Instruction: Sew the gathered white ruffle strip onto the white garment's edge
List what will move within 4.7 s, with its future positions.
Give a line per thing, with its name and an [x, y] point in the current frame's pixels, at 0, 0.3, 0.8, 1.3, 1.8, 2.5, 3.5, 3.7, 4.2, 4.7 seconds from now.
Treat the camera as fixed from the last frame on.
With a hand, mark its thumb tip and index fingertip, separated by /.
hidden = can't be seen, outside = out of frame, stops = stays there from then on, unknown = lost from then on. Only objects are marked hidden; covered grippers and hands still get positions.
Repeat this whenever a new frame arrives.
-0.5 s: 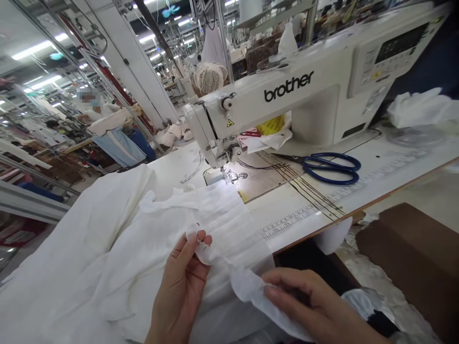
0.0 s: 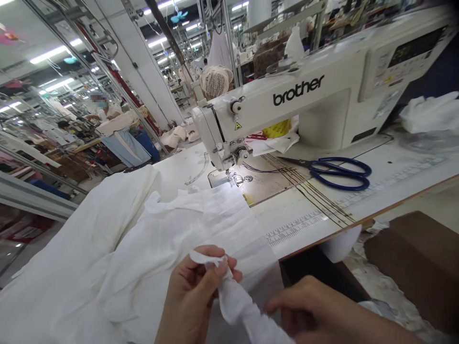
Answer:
gathered white ruffle strip: [240, 306] [243, 276] [236, 206] [230, 195] [233, 193] [231, 193] [229, 194] [230, 193] [238, 203] [237, 202]
white garment: [122, 258] [122, 258] [122, 258] [122, 258] [122, 258] [122, 258] [122, 258] [122, 258] [166, 176] [166, 176]
right hand: [281, 332]/[263, 321] [273, 319]/[255, 289] [243, 211]/[242, 204] [243, 202]/[243, 208] [250, 186]/[245, 198] [250, 183]/[238, 189] [249, 184]/[237, 188] [249, 185]/[236, 187] [243, 196]/[235, 191] [243, 193]/[237, 190]

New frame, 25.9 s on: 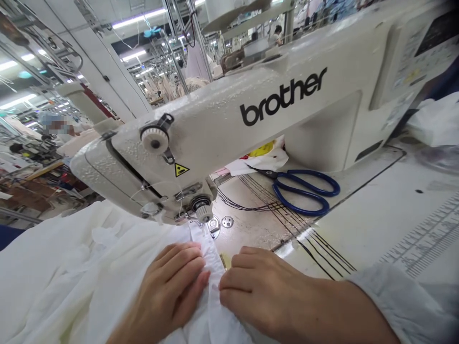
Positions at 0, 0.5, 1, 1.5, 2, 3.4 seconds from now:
gathered white ruffle strip: [214, 277] [210, 275] [208, 268] [212, 286] [211, 283] [209, 275]
white garment: [93, 277] [85, 278] [79, 275] [75, 276] [78, 277] [81, 273]
left hand: [198, 272]/[210, 267] [197, 254]/[206, 248] [195, 248]/[203, 239] [196, 260]/[204, 248] [197, 261]/[205, 246] [189, 246]/[204, 240]
right hand: [234, 305]/[235, 309] [221, 280]/[225, 291] [220, 274]/[221, 286] [220, 274]/[223, 282] [223, 269]/[221, 276] [224, 268]/[222, 273]

